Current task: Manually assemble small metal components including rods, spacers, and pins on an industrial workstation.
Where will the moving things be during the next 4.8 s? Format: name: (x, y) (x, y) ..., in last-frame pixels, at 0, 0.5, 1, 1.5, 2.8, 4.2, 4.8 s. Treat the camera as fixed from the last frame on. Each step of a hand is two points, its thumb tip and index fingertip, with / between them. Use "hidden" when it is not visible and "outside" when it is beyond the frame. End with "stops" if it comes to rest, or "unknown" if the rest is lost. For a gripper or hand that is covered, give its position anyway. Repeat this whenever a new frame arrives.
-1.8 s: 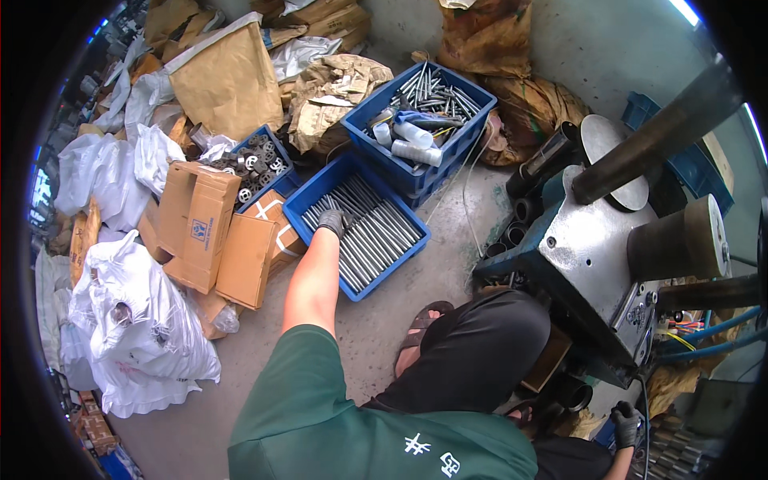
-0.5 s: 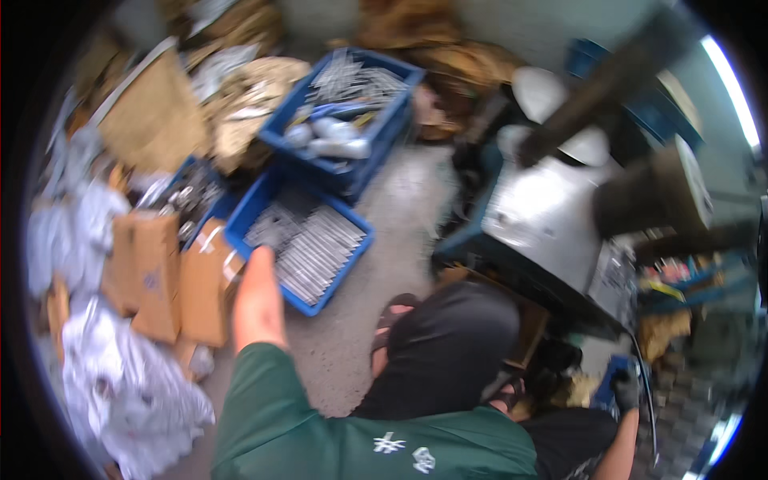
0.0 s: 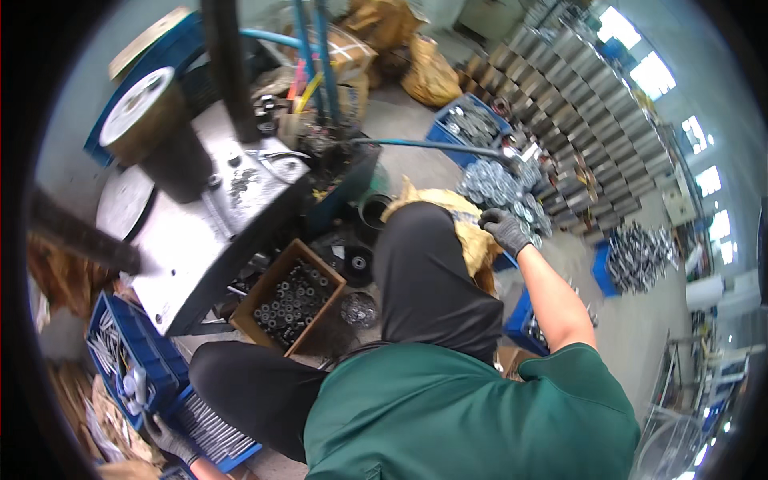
bundle of steel rods: hidden hidden hidden hidden hidden (447, 292) (460, 282)
left hand: (153, 418)/(145, 414) (162, 267)/(160, 246) (152, 270)/(147, 248) (146, 285)/(143, 264) (148, 289)/(146, 272) (144, 292)/(143, 280) (153, 294)/(151, 281)
right hand: (482, 225)/(478, 217) (475, 294)/(473, 289) (454, 316)/(453, 315) (445, 310)/(445, 304) (464, 313)/(463, 308) (438, 302)/(443, 289) (447, 288)/(452, 277)

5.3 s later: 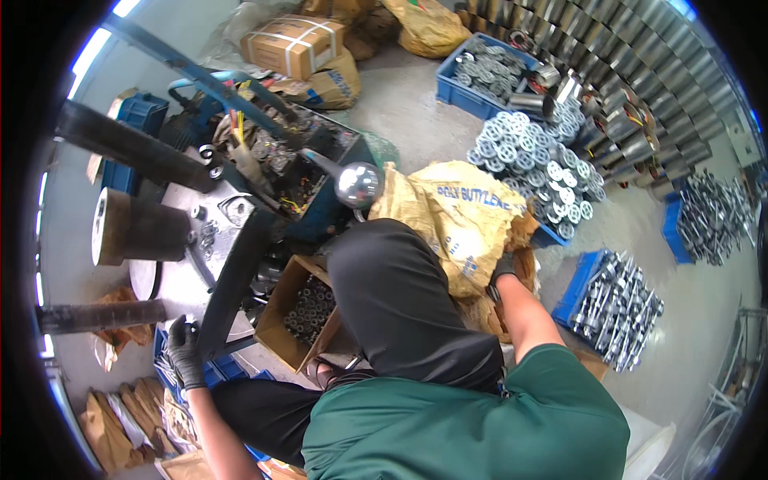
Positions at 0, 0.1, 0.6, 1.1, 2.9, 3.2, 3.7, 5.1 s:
bundle of steel rods: (494, 288) (512, 291) (515, 290) hidden (128, 348) (124, 335) (137, 309) (177, 285)
left hand: (188, 328)/(183, 317) (201, 316)/(197, 305) (209, 315)/(207, 304) (212, 315)/(205, 306) (162, 297)/(161, 286) (170, 296)/(162, 274) (182, 263)/(179, 249) (193, 261)/(184, 268)
right hand: (490, 275)/(496, 259) (497, 264)/(504, 253) (460, 275)/(464, 258) (416, 266)/(415, 246) (168, 308)/(149, 275) (157, 282)/(146, 264) (164, 275)/(149, 248) (329, 246)/(324, 226)

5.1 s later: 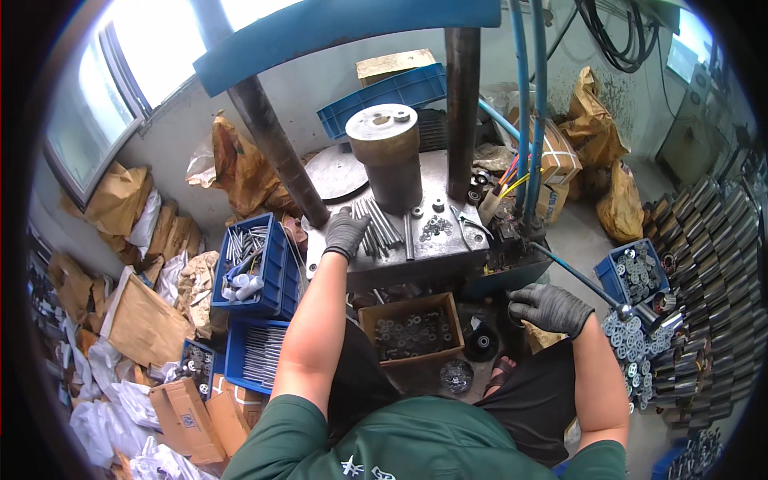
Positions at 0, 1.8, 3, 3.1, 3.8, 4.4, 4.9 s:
metal circlip pliers: (469, 227) (469, 227) (469, 227) (469, 227) (469, 227) (465, 214) (483, 205)
left hand: (366, 216)/(345, 210) (333, 227)/(329, 215) (335, 236)/(332, 223) (336, 235)/(332, 221) (343, 234)/(327, 222) (333, 236)/(327, 220) (355, 215)/(363, 209)
right hand: (516, 311)/(513, 296) (519, 400)/(528, 392) (518, 405)/(524, 391) (523, 410)/(528, 396) (556, 344)/(558, 335) (462, 218)/(468, 211) (481, 198)/(477, 193)

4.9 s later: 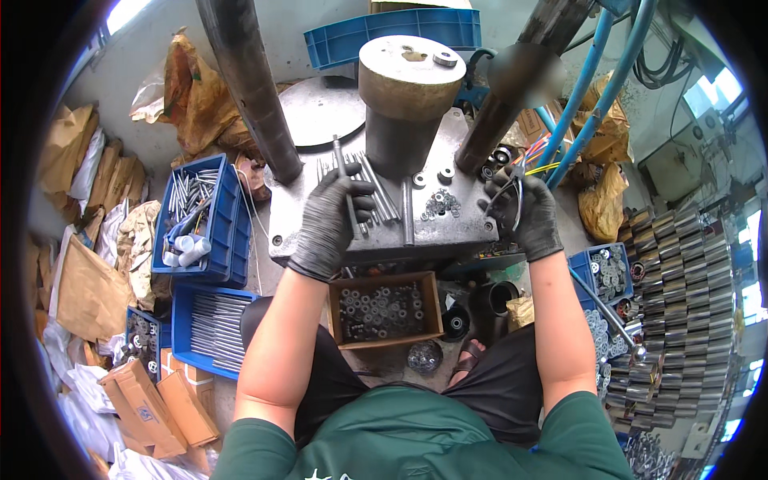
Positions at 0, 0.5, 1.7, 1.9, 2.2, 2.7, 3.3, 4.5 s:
metal circlip pliers: (510, 192) (461, 224) (467, 245) (477, 226) (493, 192) (486, 218) (530, 223) (472, 247)
steel rod: (347, 186) (385, 174) (403, 181) (403, 182) (405, 186) (433, 223) (406, 218) (413, 223)
left hand: (349, 177)/(358, 168) (392, 187)/(398, 175) (406, 195)/(415, 186) (407, 195)/(416, 186) (421, 204)/(425, 195) (451, 228)/(450, 228) (423, 215)/(423, 217) (432, 230)/(428, 227)
right hand: (511, 185)/(504, 176) (470, 231)/(465, 219) (470, 250)/(463, 234) (470, 231)/(472, 220) (476, 202)/(481, 185) (461, 228)/(471, 197) (538, 218)/(525, 211) (487, 267)/(476, 236)

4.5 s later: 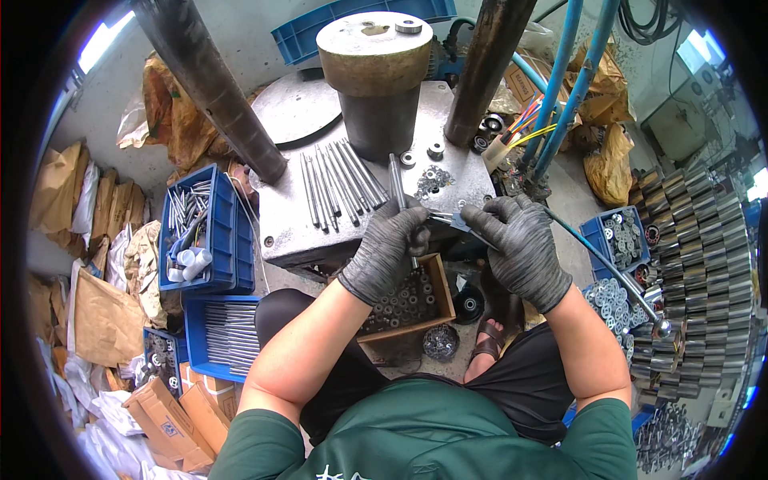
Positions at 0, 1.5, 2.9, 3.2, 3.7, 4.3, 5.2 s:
metal circlip pliers: (466, 224) (476, 241) (481, 237) (491, 235) (457, 221) (493, 193) (471, 178)
steel rod: (402, 206) (448, 218) (451, 198) (435, 178) (406, 181) (428, 190) (431, 191)
left hand: (422, 211)/(418, 208) (427, 224)/(444, 215) (434, 222)/(448, 194) (421, 216)/(435, 187) (395, 203)/(421, 180) (443, 224)/(436, 211) (433, 217)/(428, 216)
right hand: (486, 244)/(469, 212) (491, 267)/(467, 231) (488, 262)/(474, 227) (492, 260)/(485, 236) (472, 224)/(468, 210) (460, 220)/(465, 205) (463, 198)/(466, 177)

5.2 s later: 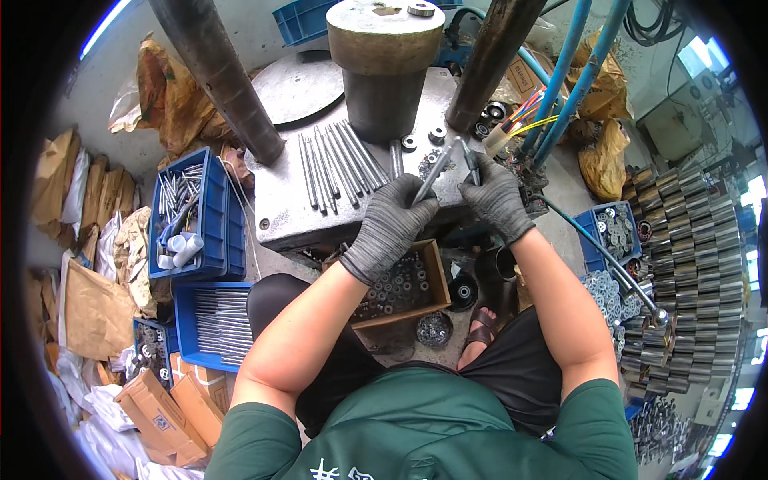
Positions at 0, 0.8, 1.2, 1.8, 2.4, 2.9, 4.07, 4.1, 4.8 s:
metal circlip pliers: (472, 164) (455, 196) (457, 199) (474, 200) (496, 191) (482, 218) (499, 200) (497, 197) (475, 211)
steel rod: (433, 175) (381, 166) (387, 166) (392, 160) (433, 182) (445, 210) (340, 158) (323, 160) hidden
left hand: (434, 201)/(429, 200) (403, 177)/(402, 180) (411, 182)/(407, 182) (410, 181)/(415, 171) (417, 194)/(425, 173) (433, 208)/(444, 199) (350, 182)/(355, 168) (332, 180)/(332, 162) (305, 173)/(297, 156)
right hand: (463, 184)/(466, 163) (485, 210)/(467, 181) (478, 209)/(466, 185) (488, 207)/(475, 183) (501, 211)/(496, 177) (502, 241)/(484, 209) (494, 237)/(482, 211) (496, 236)/(482, 210) (481, 218)/(475, 198)

